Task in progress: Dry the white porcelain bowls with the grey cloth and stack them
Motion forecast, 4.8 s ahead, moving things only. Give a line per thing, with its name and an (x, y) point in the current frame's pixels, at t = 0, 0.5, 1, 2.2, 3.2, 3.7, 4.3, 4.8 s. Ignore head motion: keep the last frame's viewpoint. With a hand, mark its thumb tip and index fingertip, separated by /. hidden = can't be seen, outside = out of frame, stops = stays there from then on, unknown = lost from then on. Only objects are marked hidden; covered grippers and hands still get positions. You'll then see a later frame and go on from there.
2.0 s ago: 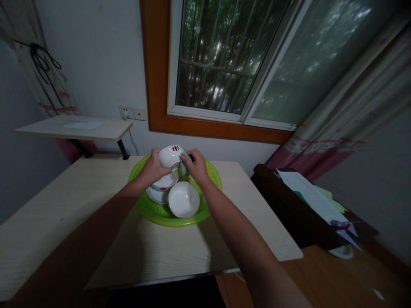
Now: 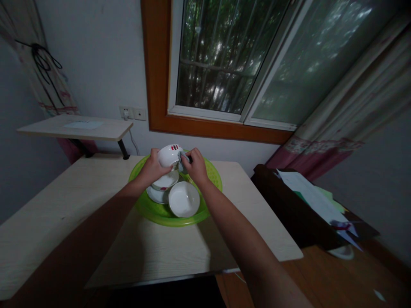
right hand: (182, 157)/(184, 159) (179, 160)/(178, 159) (183, 157)/(182, 157) (186, 154)/(183, 153) (188, 152)/(187, 150) (183, 156)/(186, 148) (187, 154)/(185, 146) (183, 156)/(185, 145)

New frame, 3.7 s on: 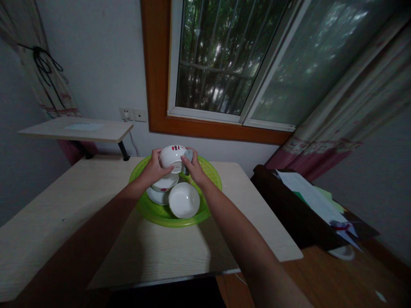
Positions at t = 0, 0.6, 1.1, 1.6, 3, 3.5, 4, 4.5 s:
left hand: (173, 168)/(163, 152) (173, 166)/(166, 149) (173, 166)/(164, 150) (173, 167)/(164, 150) (172, 171)/(170, 154) (174, 169)/(169, 152) (173, 171)/(170, 153) (172, 172)/(172, 154)
right hand: (183, 157)/(186, 150) (187, 155)/(185, 147) (183, 157)/(185, 146) (180, 159)/(186, 146) (175, 167)/(183, 149) (180, 164)/(186, 147) (179, 166)/(186, 149) (174, 169)/(183, 151)

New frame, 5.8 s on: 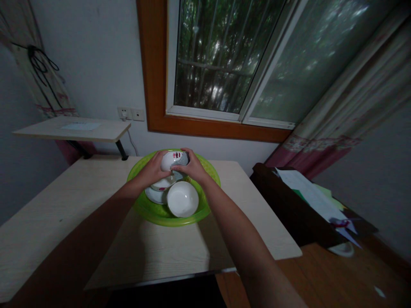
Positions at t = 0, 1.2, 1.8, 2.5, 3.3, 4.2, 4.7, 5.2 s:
left hand: (170, 171)/(171, 154) (171, 170)/(169, 153) (171, 165)/(163, 148) (172, 165)/(163, 148) (172, 166)/(163, 149) (172, 166)/(163, 150) (173, 170)/(169, 154) (172, 171)/(168, 155)
right hand: (172, 169)/(181, 150) (174, 166)/(181, 148) (180, 160)/(183, 147) (180, 157)/(184, 148) (182, 155)/(183, 153) (179, 158)/(181, 152) (187, 152)/(185, 155) (186, 153)/(198, 146)

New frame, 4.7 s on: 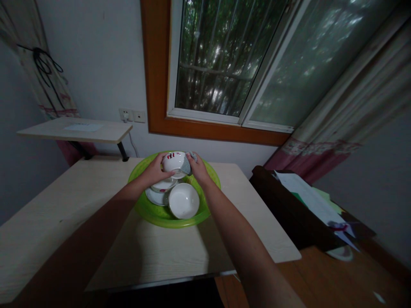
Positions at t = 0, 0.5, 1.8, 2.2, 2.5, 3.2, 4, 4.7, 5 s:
grey cloth: (187, 163) (190, 159) (188, 163) (187, 165) (185, 165) (177, 159) (174, 160) (181, 155) (175, 158)
right hand: (188, 154)/(185, 157) (187, 155)/(198, 148) (190, 154)/(193, 155) (190, 154)/(198, 149) (188, 155)/(187, 156) (180, 159)/(176, 151) (177, 163)/(171, 153) (181, 159)/(179, 149) (176, 164)/(171, 151)

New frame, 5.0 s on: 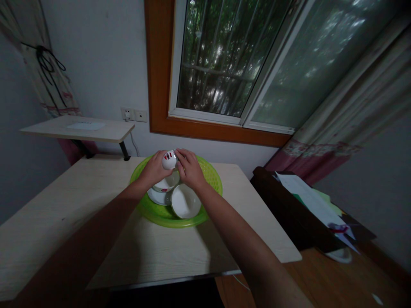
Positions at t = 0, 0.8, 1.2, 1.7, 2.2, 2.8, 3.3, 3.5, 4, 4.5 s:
grey cloth: (177, 157) (187, 157) (190, 158) (187, 157) (177, 158) (177, 155) (174, 157) (176, 157) (177, 157) (179, 158)
left hand: (171, 168)/(170, 154) (171, 165)/(161, 151) (172, 166)/(163, 149) (173, 167)/(166, 151) (172, 165)/(164, 153) (170, 162)/(160, 153) stops
right hand: (178, 163)/(173, 151) (178, 163)/(186, 146) (178, 162)/(187, 147) (177, 166)/(183, 147) (175, 167)/(173, 151) (180, 162)/(175, 152) (176, 166)/(169, 157) (179, 164)/(173, 155) (175, 168)/(168, 159) (183, 159)/(178, 151)

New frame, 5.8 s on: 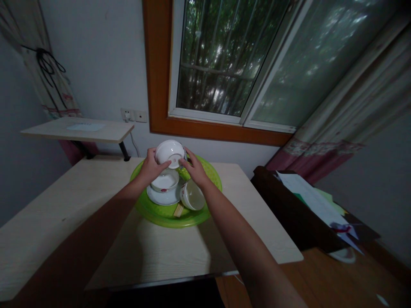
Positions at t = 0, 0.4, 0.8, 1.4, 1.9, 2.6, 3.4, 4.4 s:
grey cloth: (186, 157) (189, 159) (182, 157) (176, 156) (174, 154) (173, 159) (175, 162) (176, 162)
right hand: (181, 160)/(184, 148) (181, 161)/(185, 147) (177, 167)/(179, 149) (179, 162)/(174, 150) (176, 165)/(169, 153) (177, 164)/(171, 153) (178, 163)/(174, 157) (179, 162)/(175, 159)

